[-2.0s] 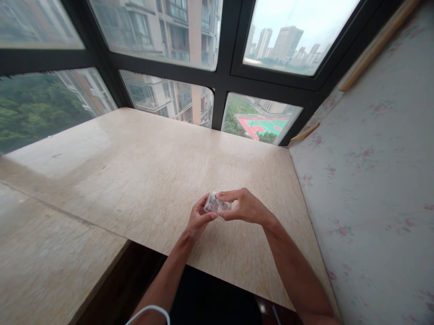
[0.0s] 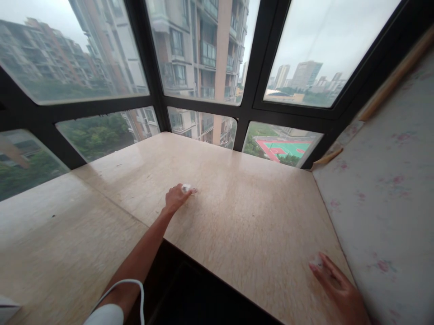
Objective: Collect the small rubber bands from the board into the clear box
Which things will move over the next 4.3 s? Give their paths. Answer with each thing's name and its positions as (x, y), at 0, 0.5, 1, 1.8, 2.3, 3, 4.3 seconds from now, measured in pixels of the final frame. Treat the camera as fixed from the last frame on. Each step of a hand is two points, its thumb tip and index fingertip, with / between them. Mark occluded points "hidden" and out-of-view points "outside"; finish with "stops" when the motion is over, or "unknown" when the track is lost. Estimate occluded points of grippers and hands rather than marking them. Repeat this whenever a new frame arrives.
clear plastic box: (188, 189) (191, 193) (274, 238) (308, 250) (294, 244) (317, 257) (317, 257)
clear plastic lid: (317, 263) (332, 261) (331, 242) (324, 228) stops
left hand: (193, 190)/(185, 189) (194, 194)/(187, 185) (282, 250)/(275, 227) (309, 263)/(303, 236) (292, 253)/(292, 228) (198, 188)/(194, 188) (200, 181)/(203, 178)
right hand: (315, 268)/(321, 255) (334, 263)/(328, 254) (343, 242)/(332, 237) (344, 232)/(327, 228) (326, 257)/(321, 250) (284, 266)/(284, 262) (283, 265)/(282, 262)

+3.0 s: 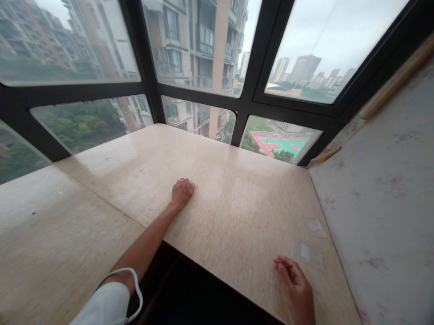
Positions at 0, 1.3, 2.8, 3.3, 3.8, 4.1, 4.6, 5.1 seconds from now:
left hand: (194, 184)/(189, 185) (196, 178)/(198, 174) (184, 195)/(183, 194) (187, 183)/(186, 185) (201, 174)/(200, 178) (186, 177)/(187, 180) (191, 185)/(191, 181) (181, 186)/(182, 185)

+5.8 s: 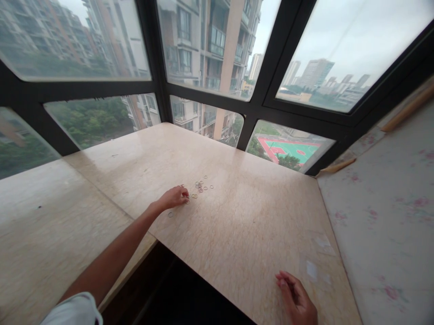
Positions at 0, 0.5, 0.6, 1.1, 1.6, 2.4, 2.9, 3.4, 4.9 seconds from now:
left hand: (187, 199)/(187, 199) (188, 193)/(187, 196) (192, 189)/(192, 192) (201, 185)/(201, 180) (199, 186)/(199, 189) (189, 179)/(187, 178) (191, 179)/(191, 178) (204, 186)/(205, 185) (191, 181)/(191, 182)

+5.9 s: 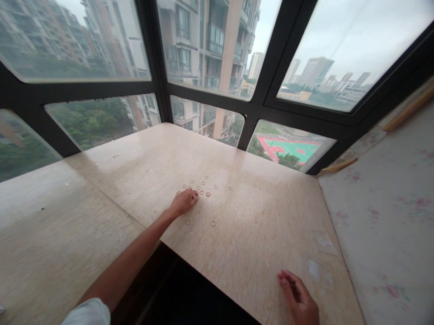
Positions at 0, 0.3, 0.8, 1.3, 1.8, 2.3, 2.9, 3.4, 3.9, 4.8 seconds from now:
left hand: (197, 197)/(198, 197) (201, 195)/(201, 199) (209, 197)/(209, 198) (210, 206)/(211, 205) (212, 203)/(212, 205) (217, 193)/(217, 194) (181, 193)/(179, 195) (171, 199)/(172, 200) (198, 206)/(197, 203) (230, 194)/(230, 193)

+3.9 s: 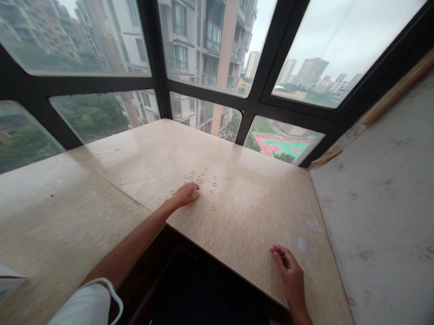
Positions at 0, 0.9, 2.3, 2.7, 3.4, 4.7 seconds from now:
left hand: (198, 193)/(198, 191) (228, 183)/(228, 182) (224, 181)/(223, 181) (216, 180)/(214, 181) (230, 187)/(231, 188) (247, 226)/(251, 227)

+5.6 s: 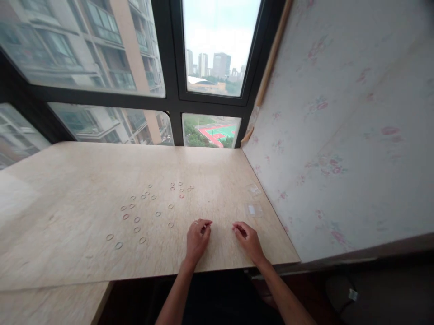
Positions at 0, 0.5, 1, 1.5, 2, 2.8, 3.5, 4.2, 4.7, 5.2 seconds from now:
yellow rubber band: (192, 187) (192, 187) (192, 187) (191, 189) (196, 191) (236, 199) (257, 202) hidden hidden hidden
left hand: (208, 228)/(212, 225) (207, 228)/(211, 226) (207, 229)/(212, 226) (206, 226)/(210, 224) (206, 227)/(211, 224) (207, 226)/(211, 224) (209, 225)/(211, 224) (187, 204)/(187, 198) (175, 190)/(173, 194) (177, 187)/(177, 190)
right hand: (236, 229)/(233, 228) (234, 233)/(230, 229) (215, 212)/(209, 206) (196, 191)/(193, 192) (199, 195)/(199, 194) (237, 198)/(236, 198) (257, 201)/(256, 201) (244, 226)/(242, 232) stops

